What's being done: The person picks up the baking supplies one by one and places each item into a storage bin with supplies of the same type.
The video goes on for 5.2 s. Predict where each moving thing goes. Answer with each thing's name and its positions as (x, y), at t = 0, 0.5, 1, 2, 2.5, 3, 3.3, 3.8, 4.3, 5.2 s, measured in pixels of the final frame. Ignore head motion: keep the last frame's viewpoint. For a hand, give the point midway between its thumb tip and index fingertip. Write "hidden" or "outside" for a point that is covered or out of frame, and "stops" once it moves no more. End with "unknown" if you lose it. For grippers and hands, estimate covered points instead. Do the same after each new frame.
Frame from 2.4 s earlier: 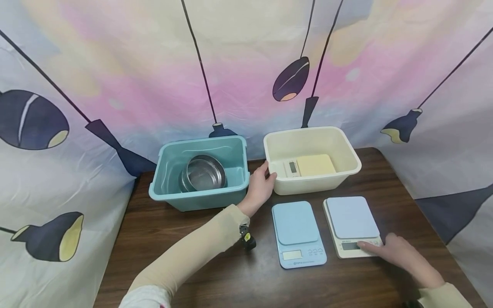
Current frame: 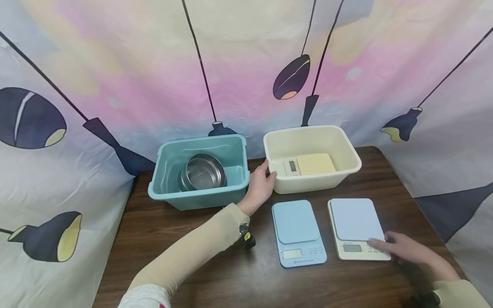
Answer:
white kitchen scale with pale lavender platform: (357, 228) (354, 229) (354, 229) (359, 232) (360, 233) (363, 232) (363, 234) (370, 220) (354, 193) (327, 147)
right hand: (372, 243) (368, 235) (370, 236) (373, 226) (373, 229) (377, 223) (377, 226) (384, 216) unknown

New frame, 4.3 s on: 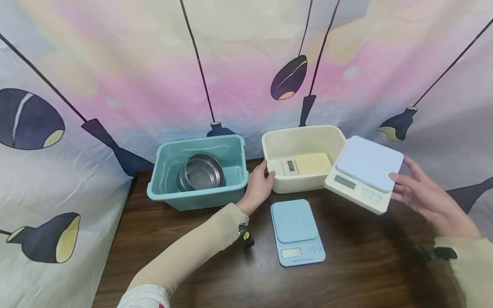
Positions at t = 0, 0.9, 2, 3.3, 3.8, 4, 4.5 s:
white kitchen scale with pale lavender platform: (352, 192) (324, 146) (316, 155) (304, 161) (297, 162) stops

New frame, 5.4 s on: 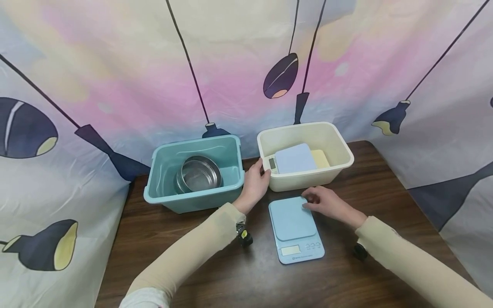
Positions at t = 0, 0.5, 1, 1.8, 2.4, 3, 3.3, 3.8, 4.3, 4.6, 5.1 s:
light blue kitchen scale: (296, 229) (295, 229) (298, 232) (308, 241) (318, 228) (335, 201) (337, 176) (319, 140) (302, 151) stops
right hand: (298, 202) (289, 205) (293, 208) (315, 215) (335, 208) (359, 184) (362, 165) (342, 137) (321, 146) (325, 151) (324, 153)

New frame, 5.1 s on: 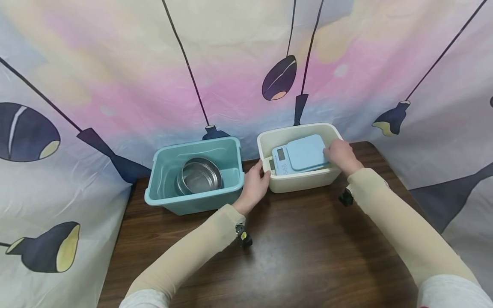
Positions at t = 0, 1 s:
left hand: (260, 163) (264, 178)

